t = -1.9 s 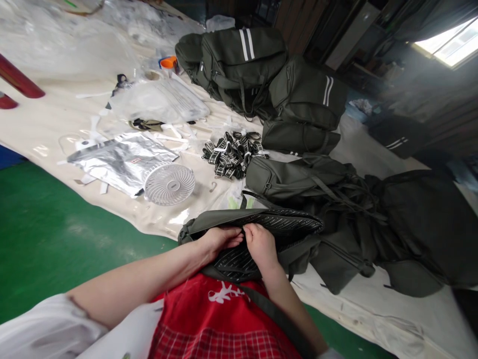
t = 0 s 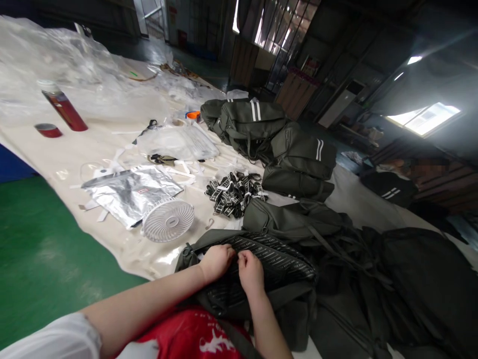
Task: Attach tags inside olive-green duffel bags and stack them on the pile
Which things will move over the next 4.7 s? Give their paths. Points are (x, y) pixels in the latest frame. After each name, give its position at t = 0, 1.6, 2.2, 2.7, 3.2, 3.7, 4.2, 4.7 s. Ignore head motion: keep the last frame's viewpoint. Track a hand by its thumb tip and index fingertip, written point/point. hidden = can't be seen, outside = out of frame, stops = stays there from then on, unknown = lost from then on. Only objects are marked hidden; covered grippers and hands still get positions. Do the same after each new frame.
olive-green duffel bag: (246, 279) (252, 255) (255, 271) (252, 277) (254, 278) (256, 274) stops
folded black-and-white strap: hidden (230, 192) (238, 254) (235, 273) (238, 271) (240, 269) hidden hidden
small white tag with string: hidden hidden (256, 260) (239, 272) (246, 277) (253, 283) (252, 289) (253, 289)
left hand: (232, 257)/(230, 262) (226, 187)/(227, 184) (250, 304)/(261, 298) (228, 238)/(215, 251) unknown
right hand: (243, 258)/(238, 257) (252, 251)/(247, 261) (251, 251)/(251, 257) (241, 258)/(240, 263) (244, 255)/(241, 261) (246, 255)/(240, 260) (244, 255)/(237, 258) (241, 254)/(235, 258)

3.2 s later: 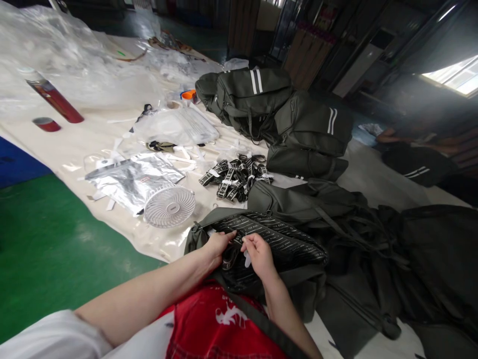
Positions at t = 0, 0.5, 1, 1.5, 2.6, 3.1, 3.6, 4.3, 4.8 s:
small white tag with string: (247, 258) (254, 265) (254, 270) (254, 270) (255, 257) (252, 257) (250, 257) hidden hidden
right hand: (245, 238)/(242, 243) (246, 238)/(241, 242) (244, 238)/(237, 241) (242, 237)/(236, 241) (258, 236)/(253, 234) (249, 245)/(250, 237) (248, 247)/(249, 239) (249, 252)/(244, 245) (248, 250)/(246, 243)

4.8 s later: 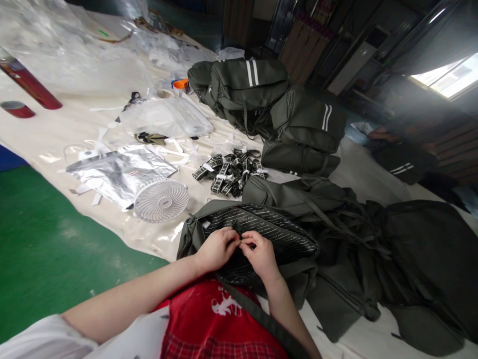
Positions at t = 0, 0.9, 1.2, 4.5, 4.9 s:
olive-green duffel bag: (293, 197) (293, 197) (293, 197) (284, 205) (283, 204)
right hand: (242, 244)/(241, 238) (240, 247)/(238, 240) (240, 247)/(237, 241) (318, 208)/(320, 198) (312, 217)/(309, 202)

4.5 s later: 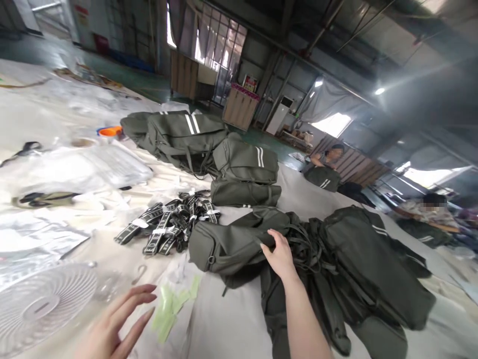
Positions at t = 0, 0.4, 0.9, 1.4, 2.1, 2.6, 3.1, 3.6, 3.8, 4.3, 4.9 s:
olive-green duffel bag: (238, 249) (237, 248) (207, 239) outside outside outside outside outside outside outside outside
right hand: (266, 246)/(266, 234) (264, 256)/(259, 240) (270, 255)/(269, 242) outside outside outside outside/(305, 333) outside outside outside/(258, 345) outside

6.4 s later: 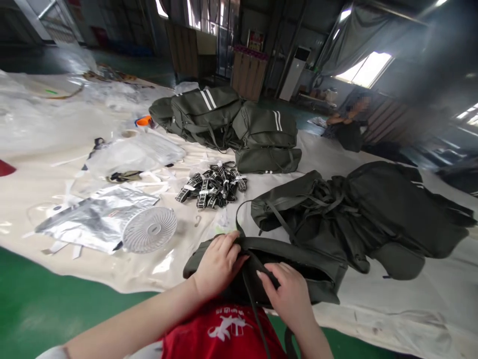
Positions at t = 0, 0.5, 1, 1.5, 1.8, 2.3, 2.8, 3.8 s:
olive-green duffel bag: (265, 271) (262, 277) (262, 272) (263, 268) (261, 270) (255, 285) (245, 290) (253, 285)
left hand: (244, 255)/(239, 251) (241, 258)/(240, 257) (209, 252)/(206, 259) (218, 237)/(215, 220) (244, 236)/(244, 229) (238, 252)/(238, 257) (223, 267)/(224, 275) (212, 237)/(218, 249)
right hand: (263, 272)/(263, 273) (261, 279)/(262, 278) (259, 283)/(263, 291) (276, 284)/(256, 280) (231, 294)/(251, 316) (240, 281)/(238, 289) (245, 291)/(246, 302) (256, 292)/(252, 280)

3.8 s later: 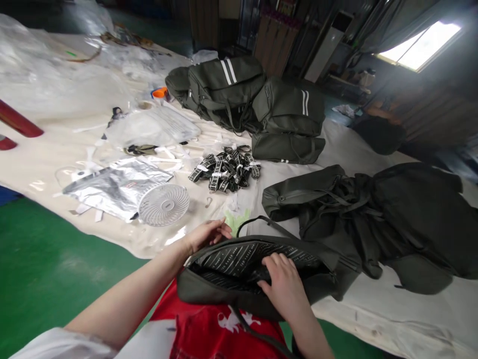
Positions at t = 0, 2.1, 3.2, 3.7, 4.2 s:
right hand: (264, 280)/(262, 269) (259, 270)/(260, 272) (271, 268)/(267, 274) (278, 265)/(280, 271) (282, 263)/(282, 269)

